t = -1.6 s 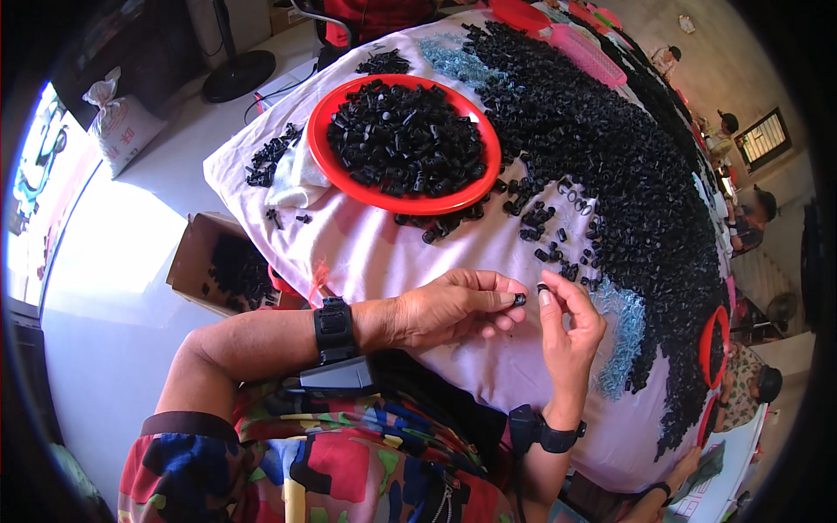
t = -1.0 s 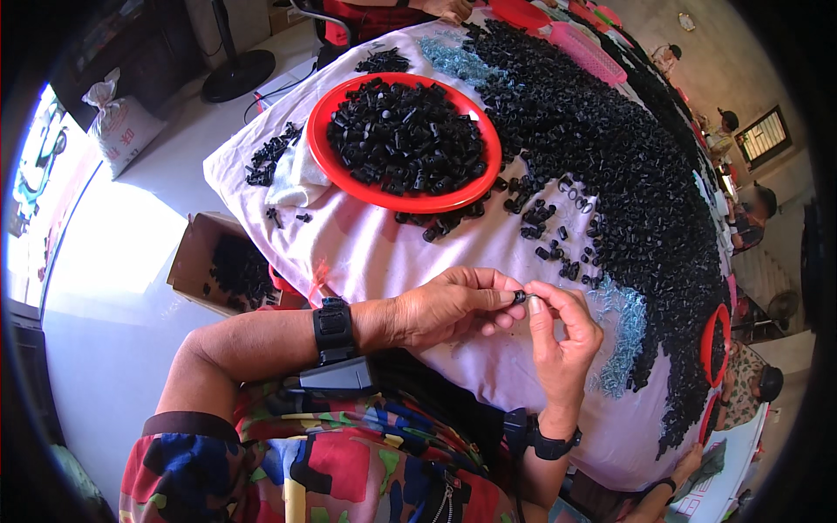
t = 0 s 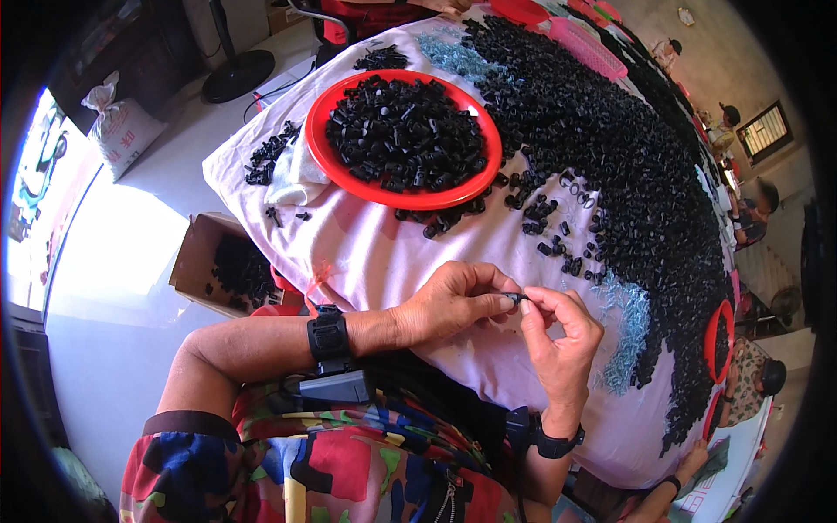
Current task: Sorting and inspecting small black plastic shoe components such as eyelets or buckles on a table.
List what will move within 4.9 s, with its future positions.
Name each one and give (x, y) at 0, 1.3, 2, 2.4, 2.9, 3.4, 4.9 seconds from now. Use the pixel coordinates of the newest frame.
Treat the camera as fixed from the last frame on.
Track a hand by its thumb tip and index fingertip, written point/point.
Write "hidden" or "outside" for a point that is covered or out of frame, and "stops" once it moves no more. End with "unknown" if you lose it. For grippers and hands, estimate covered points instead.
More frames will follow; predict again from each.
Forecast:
left hand: (510, 304)/(516, 299) (499, 314)/(498, 307) (504, 296)/(501, 298) (498, 290)/(501, 295) (501, 297)/(503, 306) (505, 301)/(507, 302) (500, 300)/(505, 296)
right hand: (528, 304)/(531, 289) (519, 312)/(523, 305) (505, 310)/(514, 286) (508, 308)/(517, 281) (516, 307)/(514, 287) (517, 307)/(522, 288) (520, 306)/(521, 291)

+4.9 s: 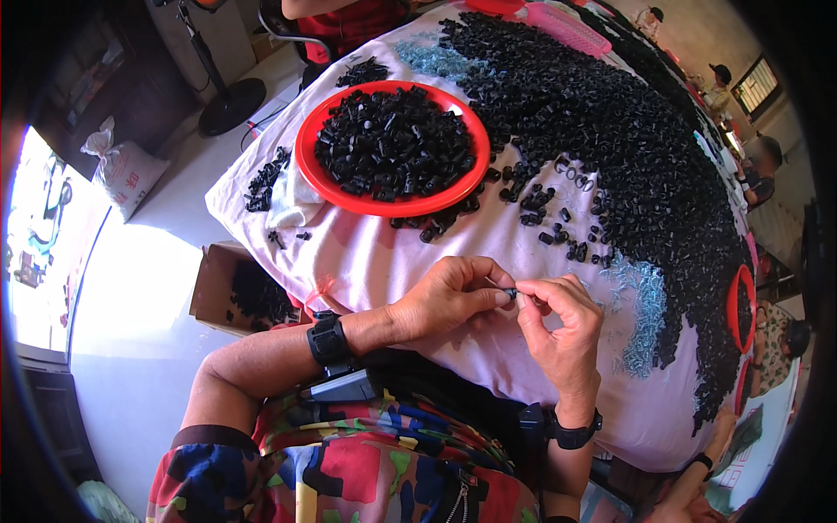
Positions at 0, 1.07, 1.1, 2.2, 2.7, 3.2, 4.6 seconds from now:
left hand: (505, 294)/(511, 290) (506, 308)/(507, 302) (506, 309)/(507, 302) (512, 290)/(516, 296) (510, 283)/(519, 307) (510, 285)/(518, 316) (510, 291)/(517, 307)
right hand: (526, 298)/(524, 283) (525, 304)/(524, 297) (525, 305)/(524, 298) (507, 306)/(517, 270) (513, 305)/(521, 270) (511, 306)/(517, 274) (516, 299)/(519, 271)

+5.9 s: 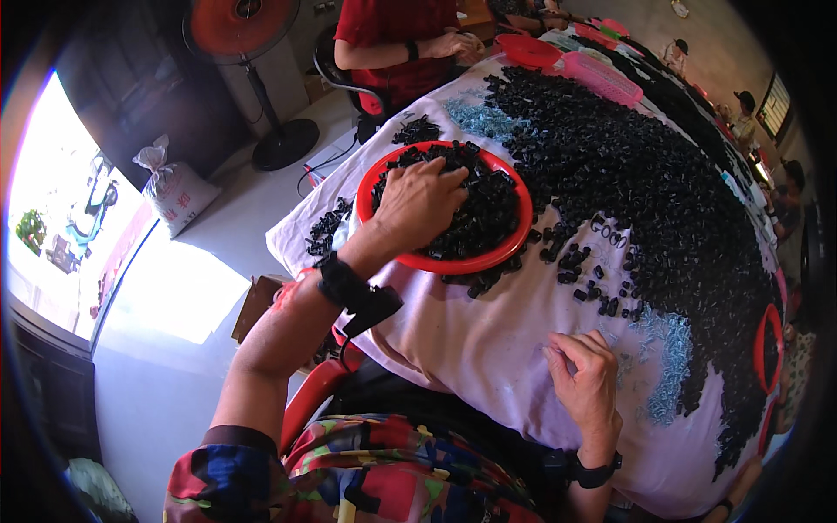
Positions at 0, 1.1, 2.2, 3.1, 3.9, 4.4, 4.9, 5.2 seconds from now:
left hand: (464, 198)/(458, 170) (455, 212)/(440, 172) (569, 307)/(578, 292) (532, 325)/(543, 323) (535, 333)/(550, 340) (536, 330)/(553, 335) (529, 321)/(542, 327) (531, 327)/(546, 330)
right hand: (552, 351)/(555, 338) (594, 340)/(598, 327) (578, 335)/(578, 323) (572, 344)/(571, 334) (559, 349)/(557, 333) (602, 327)/(608, 306) (602, 316)/(603, 296) (588, 315)/(590, 300)

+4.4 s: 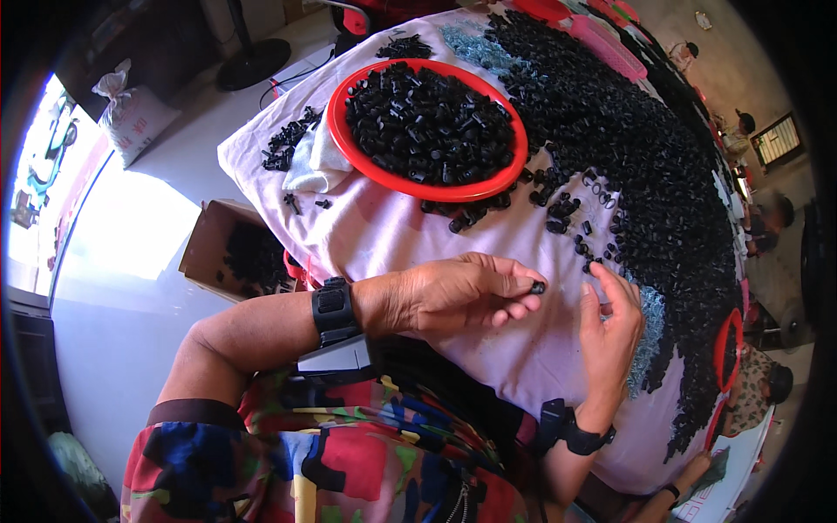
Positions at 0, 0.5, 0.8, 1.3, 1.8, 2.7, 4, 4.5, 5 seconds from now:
small black plastic ring piece: hidden hidden hidden hidden (573, 271) hidden (546, 282) (541, 286) (538, 293)
left hand: (525, 280)/(542, 288) (517, 268)/(529, 277) (519, 276)/(533, 281) (521, 273)/(534, 278) (520, 276)/(533, 280) (522, 276)/(535, 282) (524, 280)/(535, 283) (525, 291)/(531, 288) (524, 299)/(525, 295)
right hand: (589, 288)/(597, 267) (587, 276)/(590, 256) (573, 273)/(576, 257) (569, 271)/(570, 257) (573, 272)/(573, 257) (575, 274)/(574, 257) (549, 288)/(551, 268) (548, 293)/(550, 276) (543, 301)/(546, 288)

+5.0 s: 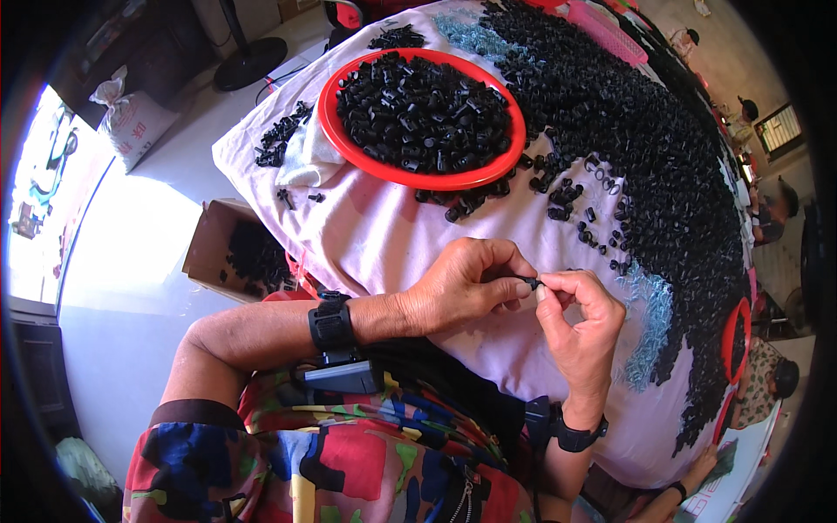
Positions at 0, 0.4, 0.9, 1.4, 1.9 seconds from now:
left hand: (524, 289)/(525, 285) (518, 292)/(518, 283) (521, 280)/(522, 282) (527, 273)/(526, 281) (529, 271)/(536, 283)
right hand: (544, 291)/(547, 277) (538, 288)/(539, 278) (528, 292)/(537, 263) (522, 295)/(537, 253) (525, 291)/(539, 253)

